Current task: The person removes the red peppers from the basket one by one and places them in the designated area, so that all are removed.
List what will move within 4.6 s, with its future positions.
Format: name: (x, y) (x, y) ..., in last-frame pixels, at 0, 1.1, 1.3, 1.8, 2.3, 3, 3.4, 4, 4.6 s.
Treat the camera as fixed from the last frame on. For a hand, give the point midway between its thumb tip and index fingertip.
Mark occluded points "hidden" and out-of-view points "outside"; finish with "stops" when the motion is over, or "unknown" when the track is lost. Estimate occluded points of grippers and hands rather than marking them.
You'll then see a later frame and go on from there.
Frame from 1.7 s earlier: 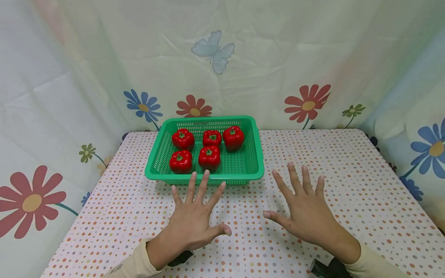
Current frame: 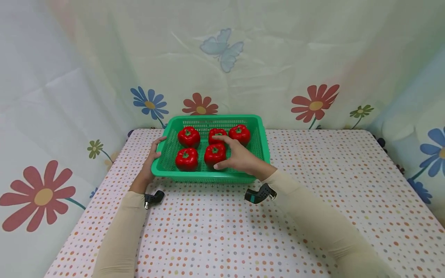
red bell pepper: (215, 156) (215, 156) (215, 155) (218, 149) (251, 122) (285, 129) (283, 136) stops
right hand: (224, 151) (223, 153) (223, 152) (228, 145) (263, 117) (296, 123) (294, 129) (294, 121) (260, 117)

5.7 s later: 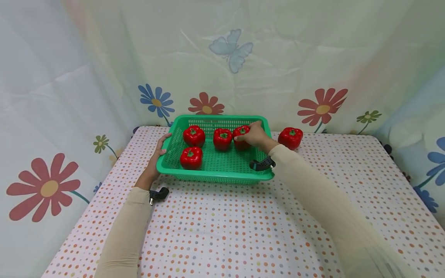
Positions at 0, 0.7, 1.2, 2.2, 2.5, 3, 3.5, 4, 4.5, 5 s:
red bell pepper: (243, 138) (242, 137) (243, 130) (286, 111) (314, 116) (322, 137) (320, 141) stops
right hand: (253, 131) (253, 130) (254, 124) (300, 107) (328, 109) (339, 130) (337, 135) (337, 126) (310, 114) (256, 111)

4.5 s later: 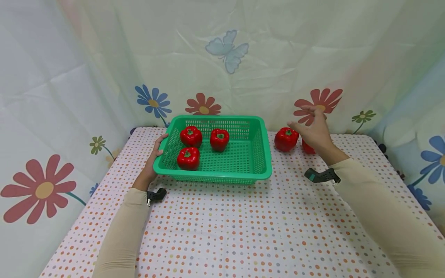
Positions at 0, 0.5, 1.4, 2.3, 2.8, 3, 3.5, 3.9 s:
red bell pepper: (219, 140) (219, 140) (219, 140) (219, 140) (219, 139) (219, 138) (218, 133) (232, 121)
right hand: (306, 114) (253, 112) (227, 130) (228, 136) (228, 136) (229, 135) (229, 129) (241, 118)

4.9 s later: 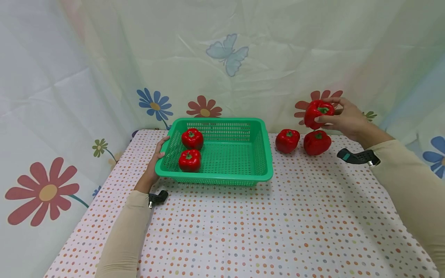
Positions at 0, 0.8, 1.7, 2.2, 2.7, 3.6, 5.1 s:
red bell pepper: (190, 161) (190, 161) (190, 161) (190, 161) (190, 161) (189, 160) (202, 150)

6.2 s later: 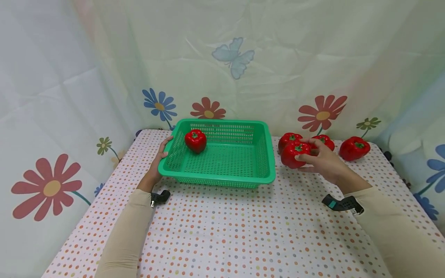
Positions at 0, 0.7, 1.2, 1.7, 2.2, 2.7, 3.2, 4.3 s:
red bell pepper: (295, 154) (293, 164) stops
right hand: (309, 148) (304, 157) (312, 145) (257, 133) (219, 128) (205, 129) (206, 135) (210, 127)

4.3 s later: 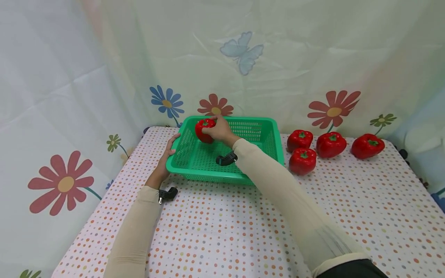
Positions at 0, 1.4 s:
red bell pepper: (206, 130) (321, 143)
right hand: (217, 124) (334, 135)

